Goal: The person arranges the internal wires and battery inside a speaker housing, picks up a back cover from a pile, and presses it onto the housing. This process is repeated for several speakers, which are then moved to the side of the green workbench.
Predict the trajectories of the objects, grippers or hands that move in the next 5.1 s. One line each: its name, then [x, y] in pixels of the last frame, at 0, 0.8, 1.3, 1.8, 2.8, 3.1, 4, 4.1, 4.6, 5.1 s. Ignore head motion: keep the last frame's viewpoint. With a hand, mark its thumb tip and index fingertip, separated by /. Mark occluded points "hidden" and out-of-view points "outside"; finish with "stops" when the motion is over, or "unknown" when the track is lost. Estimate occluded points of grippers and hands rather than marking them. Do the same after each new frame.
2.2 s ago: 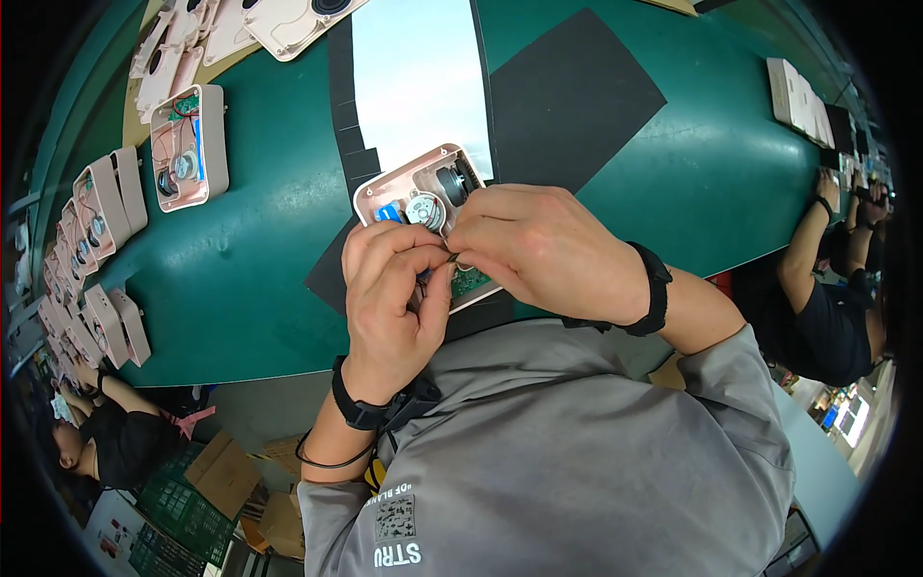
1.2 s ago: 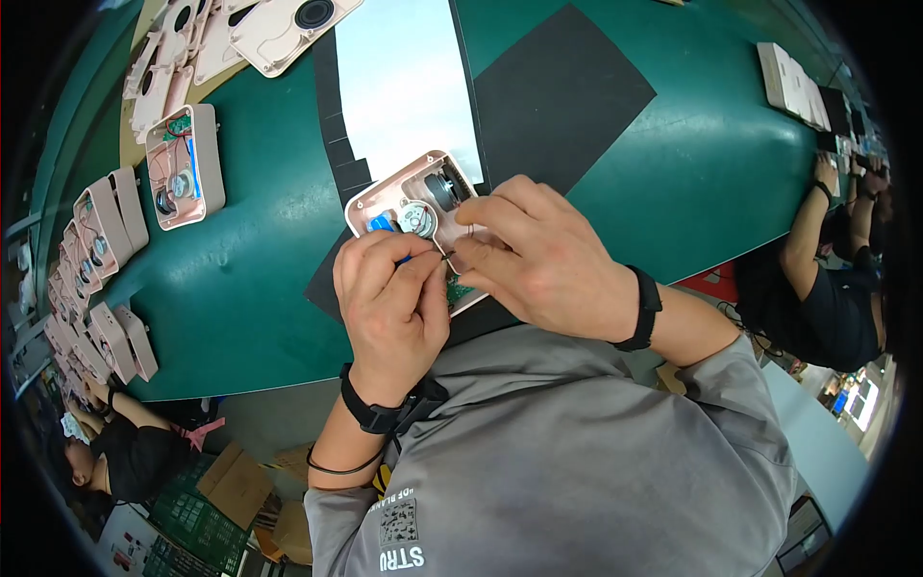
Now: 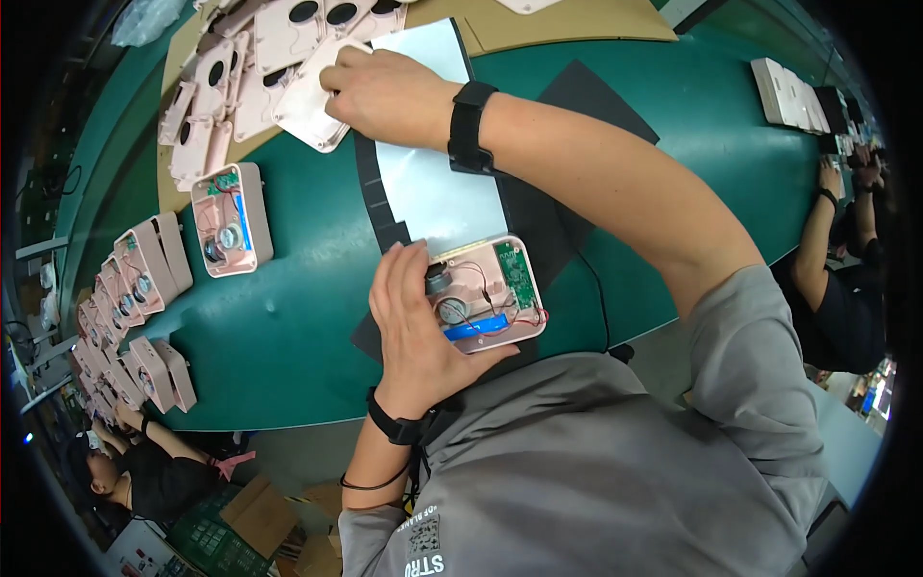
pink speaker housing: [479, 296] [490, 289] [491, 281] [489, 285] [502, 277] [503, 276] [502, 277] [494, 278] [504, 277] [503, 284]
pink speaker back cover: [320, 101] [602, 196] [602, 196] [602, 196] [602, 196] [602, 196] [602, 196] [602, 196] [596, 178] [642, 248]
left hand: [502, 337]/[431, 246] [510, 337]/[448, 233] [485, 299]/[450, 236] [485, 298]/[458, 245] [488, 298]/[507, 277] [490, 297]/[509, 275] [487, 298]/[512, 274] [485, 299]/[509, 275] [485, 297]/[508, 277] [498, 313]/[457, 253]
right hand: [358, 111]/[345, 100] [516, 301]/[520, 267] [526, 310]/[515, 296] [518, 289]/[509, 269] [581, 304]/[574, 289] [542, 285]/[540, 277] [530, 282]/[531, 274] [529, 276]/[533, 267] [567, 235]/[578, 221] [680, 243]/[674, 248]

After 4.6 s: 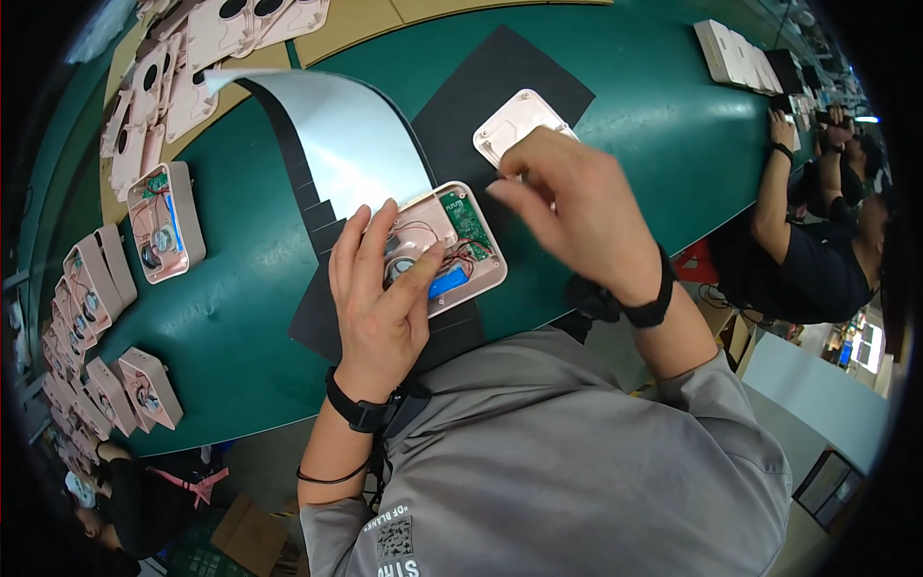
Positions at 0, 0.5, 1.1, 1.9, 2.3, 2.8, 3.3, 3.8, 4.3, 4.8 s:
pink speaker housing: [440, 252] [436, 257] [420, 247] [420, 247] [429, 254] [424, 264] [566, 156] [693, 55] stops
pink speaker back cover: [522, 130] [579, 194] [422, 276] [390, 223] [425, 225] [422, 254] [574, 150] [703, 50] stops
pink speaker housing: [166, 222] [166, 222] [166, 222] [166, 222] [166, 222] [166, 222] [166, 222] [172, 240] [334, 276] [396, 261]
left hand: [419, 273]/[440, 248] [432, 287]/[377, 224] [395, 352]/[389, 354] [362, 287]/[364, 309] [445, 312]/[434, 241] [468, 324]/[447, 239] [222, 256]/[156, 253] [206, 258]/[136, 263] [355, 320]/[267, 281] [346, 305]/[361, 242]
right hand: [499, 197]/[509, 181] [622, 187]/[617, 193] [506, 262]/[489, 237] [481, 220]/[466, 182] [473, 207]/[476, 182] [465, 232]/[486, 223] [615, 162]/[595, 167] [445, 232]/[435, 204] [422, 232]/[423, 223] [461, 197]/[463, 202]

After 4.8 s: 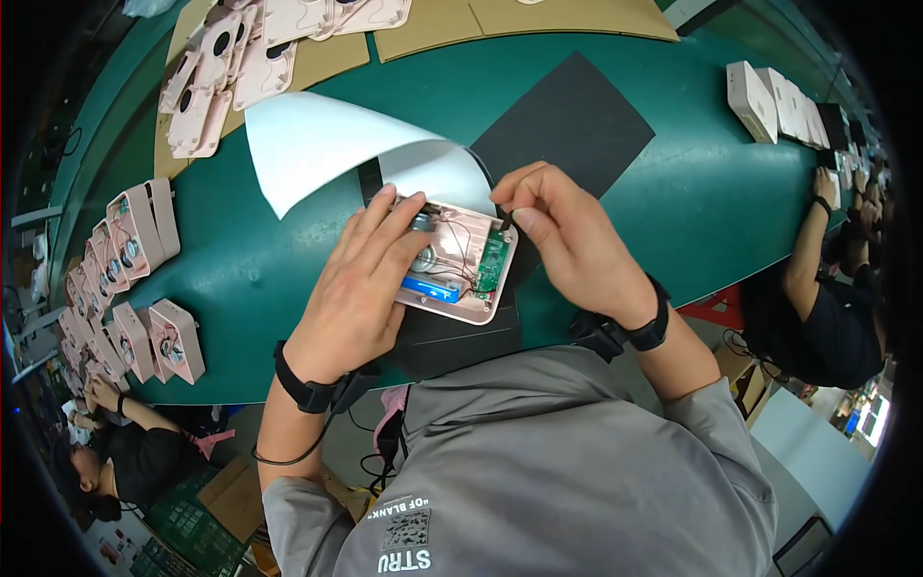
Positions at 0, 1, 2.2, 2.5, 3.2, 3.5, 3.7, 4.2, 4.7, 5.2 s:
pink speaker housing: [450, 260] [430, 264] stops
left hand: [393, 293]/[421, 236] [449, 300]/[444, 299] [457, 291]/[446, 290] [452, 290]/[443, 284] [456, 295]/[452, 287] [457, 299]/[453, 290] [457, 297]/[453, 288] [452, 297]/[450, 288] [448, 298]/[445, 286] [445, 293]/[445, 283]
right hand: [522, 211]/[523, 216] [469, 281]/[470, 270] [476, 278]/[470, 267] [476, 283]/[465, 273] [482, 281]/[474, 274] [484, 280]/[479, 274] [480, 278]/[482, 271] [481, 280]/[477, 276] stops

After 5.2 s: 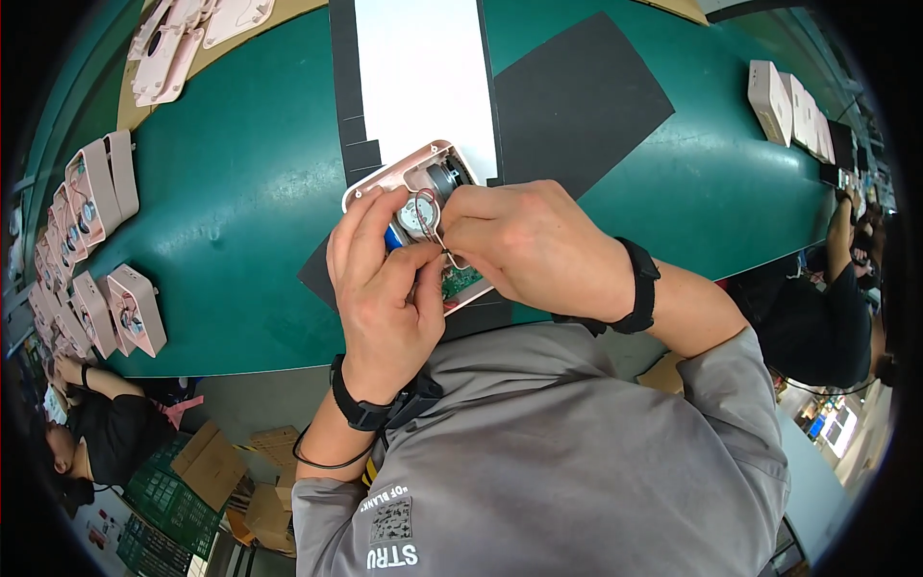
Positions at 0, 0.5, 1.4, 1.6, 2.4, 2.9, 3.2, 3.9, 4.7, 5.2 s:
pink speaker housing: [420, 224] [420, 221] [438, 206] [435, 204] [457, 203] [461, 207] [462, 203] [461, 210] [468, 203] [472, 215]
pink speaker back cover: hidden hidden hidden hidden hidden hidden hidden outside [666, 119] [643, 143]
left hand: [430, 259]/[431, 248] [427, 255]/[428, 244] [457, 241]/[380, 135] [469, 243]/[381, 140] [446, 217]/[404, 142] [448, 215]/[443, 162] [445, 217]/[464, 191] [441, 225]/[465, 202] [444, 222]/[420, 149] [450, 233]/[427, 164]
right hand: [465, 247]/[463, 242] [468, 259]/[461, 230] [451, 198]/[452, 178] [434, 222]/[429, 206] [486, 234]/[484, 215] [486, 205]/[477, 179] [540, 225]/[538, 191] [542, 33]/[541, 25] [654, 160]/[640, 192] [659, 125]/[684, 107]

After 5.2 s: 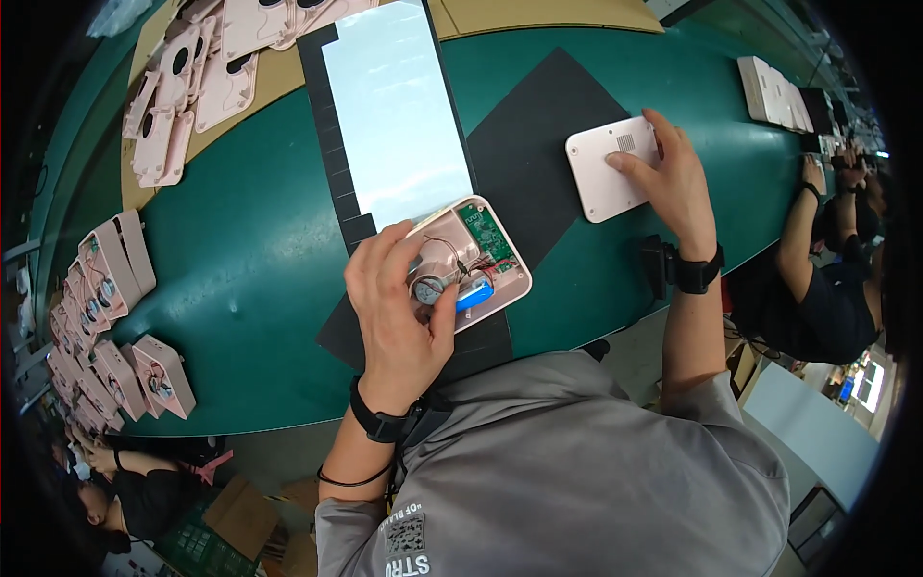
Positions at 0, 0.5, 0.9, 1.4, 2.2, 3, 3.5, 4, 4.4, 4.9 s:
pink speaker housing: [464, 267] [440, 259] [440, 259] [440, 259] [453, 286] [642, 139] [719, 126] stops
pink speaker back cover: [614, 169] [533, 263] [422, 275] [422, 261] [456, 275] [653, 132] [732, 123] stops
pink speaker housing: [163, 376] [163, 376] [163, 376] [163, 376] [163, 376] [149, 396] [137, 419] [137, 419] [227, 408] [281, 259]
stack of pink speaker housings: [120, 381] [120, 381] [120, 381] [120, 381] [120, 381] [120, 381] [139, 365] [154, 366] [189, 358] [207, 252]
left hand: [447, 286]/[415, 232] [424, 349]/[379, 300] [385, 326]/[388, 328] [386, 305]/[387, 315] [488, 338]/[461, 250] [176, 374]/[153, 381] [117, 386]/[122, 381] [141, 394]/[149, 379] [177, 394]/[180, 371] [183, 286]/[189, 286]
right hand: [629, 145]/[651, 120] [604, 198]/[583, 182] [509, 241]/[490, 215] [501, 227]/[484, 197] [484, 249]/[499, 251] [688, 149]/[665, 158] [468, 230]/[455, 213] [224, 392]/[241, 343] [258, 354]/[275, 328] [306, 200]/[334, 209]

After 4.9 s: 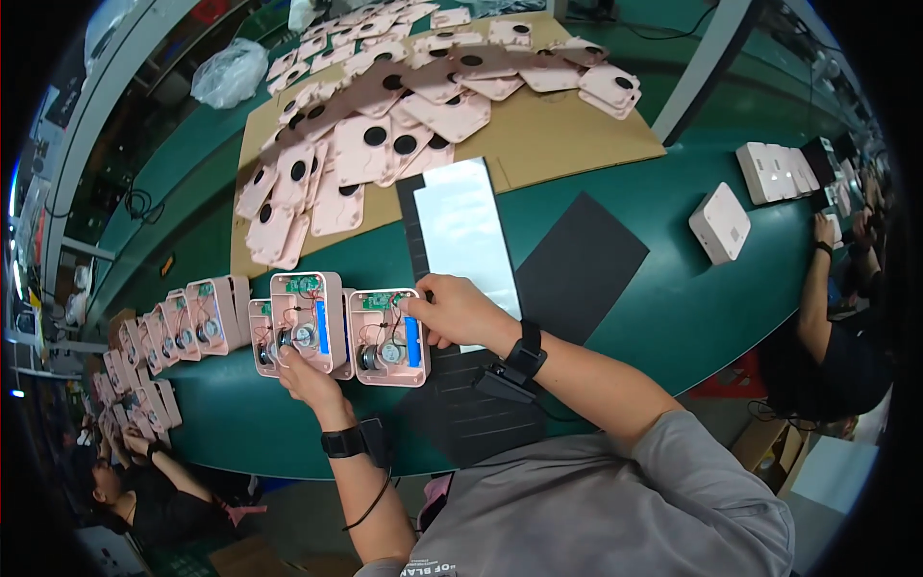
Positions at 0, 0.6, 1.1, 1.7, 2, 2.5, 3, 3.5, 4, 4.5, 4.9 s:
stack of pink speaker housings: [303, 326] [319, 305] stops
pink speaker back cover: [450, 114] [450, 114] [419, 114] [423, 132] [431, 111] [504, 174] [546, 183] [484, 239] [527, 180] [505, 215] [510, 213]
pink speaker back cover: [375, 89] [375, 89] [367, 83] [421, 71] [446, 49] [559, 194] [604, 307] [599, 356] [598, 360] [598, 366] [589, 353]
left hand: [281, 346]/[282, 349] [325, 142]/[287, 139] [370, 106]/[332, 112] [389, 104]/[392, 109] [391, 73]/[390, 62] [494, 217]/[473, 159] [592, 304]/[541, 251] [606, 347]/[593, 303] [606, 356]/[584, 305] [601, 345]/[583, 300] [504, 329]/[483, 308]
right hand: [402, 303]/[419, 313] [494, 83]/[497, 112] [451, 99]/[456, 120] [437, 115]/[442, 126] [445, 92]/[443, 96] [554, 178]/[542, 153] [567, 166]/[572, 184] [497, 214]/[493, 214] [563, 157]/[563, 172] [536, 193]/[542, 198] [591, 348]/[593, 304]

